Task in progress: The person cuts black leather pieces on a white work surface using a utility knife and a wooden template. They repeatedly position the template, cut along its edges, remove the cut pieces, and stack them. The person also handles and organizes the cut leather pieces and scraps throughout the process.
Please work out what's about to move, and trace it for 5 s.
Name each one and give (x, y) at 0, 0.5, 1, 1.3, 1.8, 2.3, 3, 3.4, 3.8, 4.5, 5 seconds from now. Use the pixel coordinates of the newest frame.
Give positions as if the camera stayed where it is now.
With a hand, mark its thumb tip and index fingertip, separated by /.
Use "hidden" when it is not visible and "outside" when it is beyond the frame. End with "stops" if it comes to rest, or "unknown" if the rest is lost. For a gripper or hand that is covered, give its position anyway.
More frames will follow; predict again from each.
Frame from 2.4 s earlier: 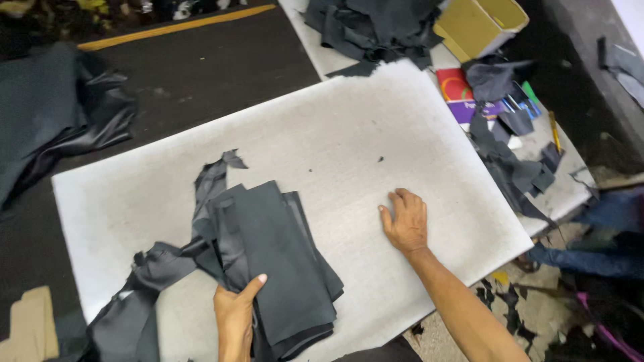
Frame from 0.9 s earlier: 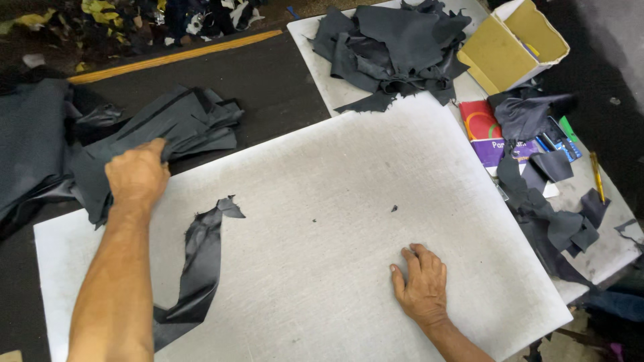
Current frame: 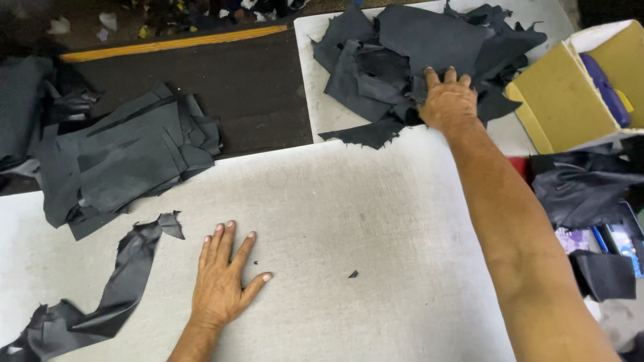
bunch of black leather scraps: (428, 60) (458, 57) (438, 62) (426, 65) (487, 43) (503, 40) (483, 53) hidden hidden hidden hidden
large folded leather sheet: hidden hidden hidden hidden hidden hidden hidden (497, 74) (352, 153) (381, 217) (366, 178)
small black leather piece: (606, 275) (606, 275) (606, 275) (606, 275) (606, 275) (606, 275) (606, 275) (606, 275) (606, 275) (606, 275) outside
left hand: (272, 275)/(252, 233) (268, 276)/(249, 237) (268, 276)/(250, 237) (270, 276)/(250, 237) (268, 274)/(250, 236) (266, 276)/(248, 238) (271, 273)/(254, 236) (269, 266)/(251, 229) (265, 259)/(249, 222) (435, 307)/(428, 262) (386, 185)/(391, 180)
right hand: (422, 105)/(433, 67) (541, 23)/outside unknown

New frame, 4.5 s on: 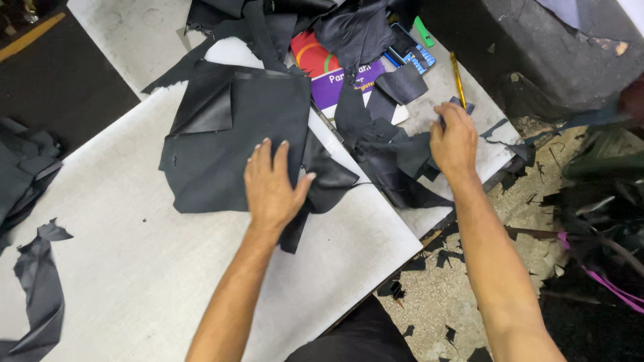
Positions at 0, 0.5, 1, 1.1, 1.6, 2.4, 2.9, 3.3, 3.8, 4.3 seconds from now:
large folded leather sheet: (236, 136) (208, 112) (209, 80) (208, 93) (208, 93) (208, 93) (208, 93) hidden hidden hidden
wide leather scrap with thin tail: (387, 166) (387, 166) (387, 166) (387, 166) (387, 166) (373, 150) (311, 227) (198, 355) stops
small black leather piece: (402, 84) (452, 54) hidden hidden hidden hidden hidden hidden hidden hidden
rectangular black leather strip: (380, 104) (380, 104) (378, 104) (380, 104) (375, 194) (292, 287) outside outside (220, 324) (226, 322)
rectangular black leather strip: hidden hidden hidden hidden hidden hidden (346, 155) (256, 279) hidden hidden
left hand: (301, 175)/(275, 145) (201, 102)/(203, 96) (232, 116)/(235, 96) (252, 139)/(252, 120) (371, 225)/(364, 192) (287, 273)/(291, 276) (196, 330)/(205, 319) (148, 347)/(151, 335) (236, 277)/(233, 255) (249, 316)/(224, 309)
right hand: (434, 122)/(438, 108) (466, 60)/(470, 54) (390, 104)/(397, 90) (395, 98)/(402, 89) (388, 199)/(387, 193) (380, 170)/(386, 156) (313, 225)/(309, 216) (307, 244)/(301, 234) (335, 235)/(336, 218) (307, 257)/(317, 252)

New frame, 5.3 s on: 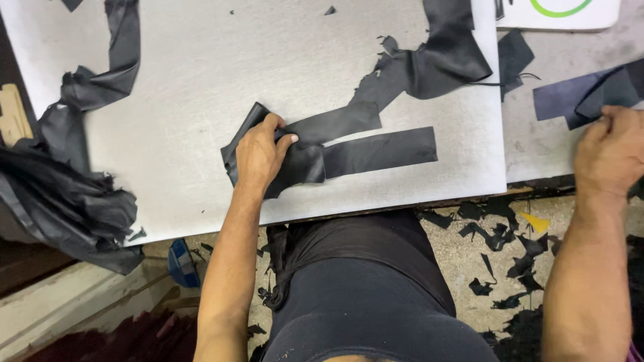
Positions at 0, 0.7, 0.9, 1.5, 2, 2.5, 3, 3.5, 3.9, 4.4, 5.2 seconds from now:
wide leather scrap with thin tail: (270, 156) (190, 119) stops
rectangular black leather strip: (337, 123) (337, 123) (337, 123) (337, 123) (337, 123) (337, 123) (279, 76) (384, 148) (356, 119) (303, 186) (297, 204)
rectangular black leather strip: (604, 99) (361, 151) (379, 142) (296, 141) (266, 177) (267, 160) (263, 92) (381, 149) (363, 126) (304, 209) (351, 203)
purplish black leather strip: (563, 99) (563, 99) (563, 99) (614, 83) (392, 156) (402, 150) (401, 146) (394, 133) (376, 132) (309, 212) (353, 204)
rectangular black leather strip: (514, 58) (514, 58) (514, 58) (514, 58) (514, 58) (514, 58) (514, 58) (514, 58) (533, 52) (378, 115) (352, 135)
left hand: (296, 138)/(282, 128) (293, 145)/(295, 140) (355, 172)/(355, 151) (289, 137)/(298, 130) (245, 167)/(265, 159) (263, 153)/(266, 136) (269, 80)/(255, 64) (376, 136)/(372, 130) (360, 129)/(375, 96) (294, 193)/(310, 194) (323, 195)/(343, 195)
right hand: (606, 131)/(605, 118) (404, 166)/(405, 153) (471, 131)/(478, 116) (594, 114)/(589, 99) (372, 198)/(369, 183) (455, 162)/(470, 150) (454, 145)/(465, 134) (482, 78)/(491, 62) (562, 48)/(570, 40) (345, 164)/(343, 150) (390, 148)/(388, 137)

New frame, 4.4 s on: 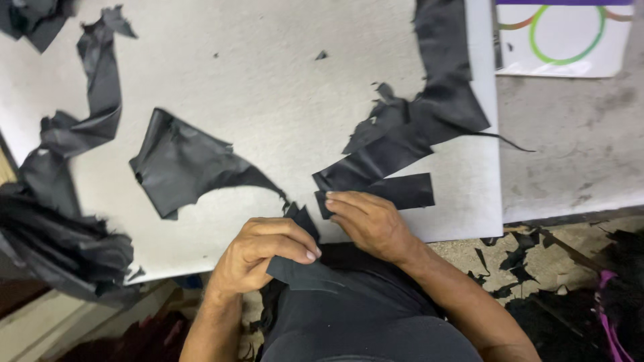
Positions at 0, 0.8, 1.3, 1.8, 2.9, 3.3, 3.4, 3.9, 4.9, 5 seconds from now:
bent ragged leather strip: (438, 90) (438, 90) (438, 90) (438, 90) (438, 90) (438, 90) (438, 90) (435, 99) (348, 159) (300, 167)
rectangular black leather strip: (300, 241) (292, 246) (289, 247) (298, 226) (345, 244) (342, 203) (329, 167) (314, 73) stops
rectangular black leather strip: (302, 269) (346, 246) (315, 256) (302, 215) (346, 241) (342, 202) (330, 165) (307, 61) stops
purplish black leather strip: (307, 274) (349, 248) (325, 257) (306, 204) (349, 242) (346, 199) (332, 162) (307, 56) stops
rectangular black leather strip: (372, 163) (347, 184) (362, 244) (376, 197) (373, 204) stops
left hand: (291, 255)/(307, 260) (320, 241)/(339, 244) (307, 255)/(320, 253) (292, 210)/(301, 202) (329, 246)/(339, 236) (325, 220)/(325, 203) (301, 183)/(298, 161) (380, 132)/(360, 127) (272, 215)/(287, 214) (239, 211)/(252, 206)
right hand: (341, 211)/(338, 198) (385, 193)/(383, 182) (403, 242)/(404, 237) (434, 202)/(440, 195) (379, 251)/(389, 219) (377, 189)/(378, 178) (377, 150)/(381, 134) (482, 111)/(472, 85) (451, 41)/(427, 11) (472, 43)/(453, 17)

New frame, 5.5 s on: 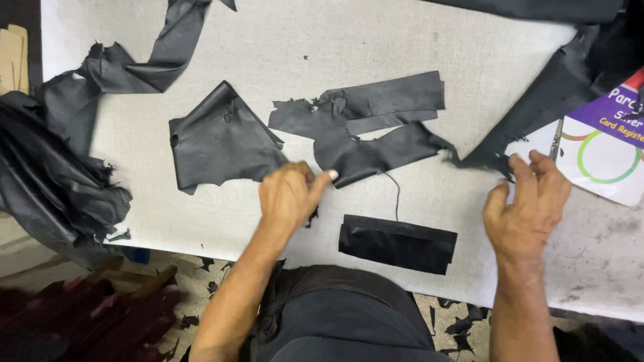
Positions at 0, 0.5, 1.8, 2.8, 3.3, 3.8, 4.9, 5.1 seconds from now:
bent ragged leather strip: (352, 149) (361, 147) (356, 179) (347, 173) (326, 153) stops
wooden template: (12, 58) (12, 58) (12, 58) (12, 58) (12, 58) (18, 37) (374, 178) (375, 174)
metal utility knife: (556, 139) (556, 139) (556, 139) hidden hidden hidden (502, 205) (437, 177)
left hand: (331, 171)/(308, 177) (353, 168)/(339, 170) (333, 177)/(325, 173) (336, 184)/(330, 164) (71, 51)/(49, 30) (46, 49)/(8, 24) (399, 238)/(374, 184) (397, 236)/(377, 184)
right hand: (500, 183)/(507, 157) (384, 200)/(391, 198) (432, 178)/(446, 179) unknown

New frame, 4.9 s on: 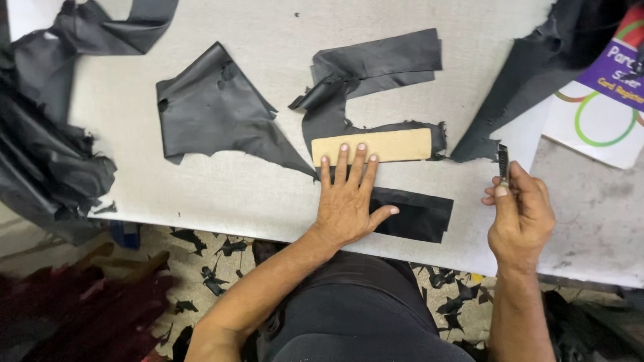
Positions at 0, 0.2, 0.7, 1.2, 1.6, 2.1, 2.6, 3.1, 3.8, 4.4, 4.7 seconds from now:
bent ragged leather strip: (327, 121) (327, 121) (327, 121) (327, 121) (327, 121) (327, 121) (327, 121) (327, 121) (327, 121) (332, 110) (261, 166)
wooden template: (372, 147) (373, 144) (380, 141) (376, 147) (374, 145) (404, 142) (404, 147) (411, 147) (396, 135) (282, 41) (282, 41)
metal utility knife: (503, 169) (436, 141) (325, 134) (461, 126) (440, 143) (430, 194) (320, 169) (376, 166) (460, 161) (447, 114) (444, 9)
rectangular black leather strip: hidden hidden hidden hidden hidden hidden hidden hidden (397, 149) (394, 140) (397, 73)
left hand: (397, 208)/(372, 154) (396, 206)/(375, 153) (393, 210)/(365, 154) (385, 197)/(374, 155) (401, 175)/(417, 135) (388, 152)/(399, 143) (402, 145)/(388, 140) (367, 149)/(411, 141) (350, 136)/(384, 122) (320, 117)/(307, 113) (248, 180)/(242, 179)
right hand: (503, 186)/(509, 166) (453, 157)/(448, 139) (359, 150)/(337, 126) (495, 141)/(473, 121) (444, 160)/(446, 137) (434, 219)/(440, 197) (332, 182)/(333, 160) (365, 183)/(345, 168) (479, 177)/(479, 156) (448, 124)/(456, 117) (439, 31)/(444, 9)

